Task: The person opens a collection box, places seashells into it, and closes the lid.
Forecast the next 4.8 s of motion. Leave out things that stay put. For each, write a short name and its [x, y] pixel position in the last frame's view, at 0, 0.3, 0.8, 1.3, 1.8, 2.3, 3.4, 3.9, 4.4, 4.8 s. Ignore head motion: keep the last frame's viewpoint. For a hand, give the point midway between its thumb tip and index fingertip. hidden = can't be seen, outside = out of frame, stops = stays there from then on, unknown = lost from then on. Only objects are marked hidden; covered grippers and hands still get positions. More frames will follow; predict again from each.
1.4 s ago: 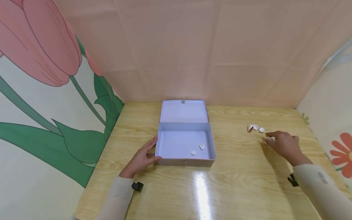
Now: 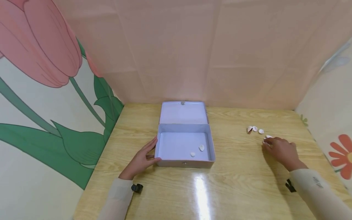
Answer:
white oval seashell: [265, 142] [266, 143] [265, 141] [250, 129] [233, 124] [216, 124] [199, 133] [193, 139] [188, 144] [188, 144]
right hand: [269, 143] [270, 143] [267, 140] [254, 130] [238, 126] [221, 125] [204, 135] [205, 135] [213, 134] [229, 130]

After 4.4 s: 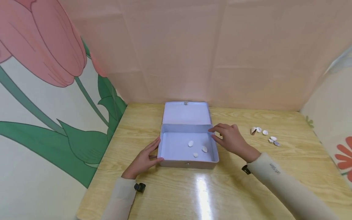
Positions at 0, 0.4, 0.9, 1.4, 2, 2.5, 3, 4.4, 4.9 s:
gray-brown seashell: [277, 144] [277, 144] [277, 144] [277, 144] [277, 144] [277, 145] [277, 145] [252, 129] [220, 129]
right hand: [217, 134] [233, 131] [256, 134] [276, 139] [285, 143] [281, 145] [282, 146] [257, 129] [225, 130]

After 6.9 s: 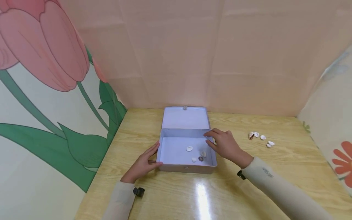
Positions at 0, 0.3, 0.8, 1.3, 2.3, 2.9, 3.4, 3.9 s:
white ridged seashell: [271, 143] [271, 143] [271, 143] [271, 143] [271, 144] [269, 140] [254, 133] [228, 133]
right hand: [212, 139] [228, 135] [262, 136] [274, 143] [275, 144] [273, 140] [259, 134] [233, 134]

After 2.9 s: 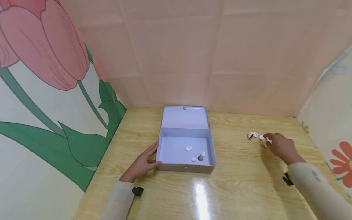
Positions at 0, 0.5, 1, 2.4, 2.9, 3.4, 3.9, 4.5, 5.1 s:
white ridged seashell: [268, 140] [253, 133] [227, 133] [200, 148] [199, 155] stops
right hand: [272, 140] [258, 133] [233, 134] [206, 151] [209, 148] [234, 138] [258, 141] [268, 145] [270, 146]

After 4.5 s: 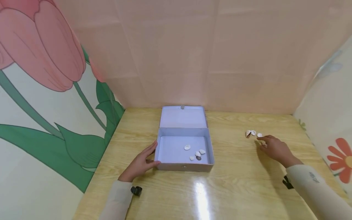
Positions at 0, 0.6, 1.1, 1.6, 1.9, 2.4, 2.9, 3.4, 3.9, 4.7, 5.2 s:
small white seashell: [264, 144] [264, 144] [264, 144] [265, 144] [265, 144] [259, 141] [238, 130] [211, 130] [196, 142] [194, 145] [193, 149]
right hand: [265, 143] [267, 143] [268, 143] [268, 144] [268, 144] [262, 140] [243, 130] [217, 131] [202, 144] [199, 147] [202, 144]

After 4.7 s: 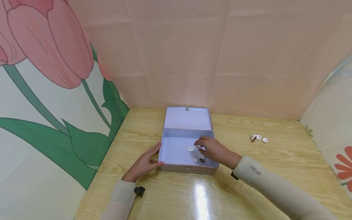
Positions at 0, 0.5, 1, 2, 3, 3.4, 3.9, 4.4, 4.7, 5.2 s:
round white seashell: [265, 140] [265, 140] [265, 140] [265, 140] [264, 140] [260, 132] [231, 123] [210, 132] [204, 139] [199, 147]
right hand: [203, 149] [207, 146] [237, 125] [270, 138] [269, 140] [264, 132] [237, 124] [215, 133] [209, 142] [205, 150]

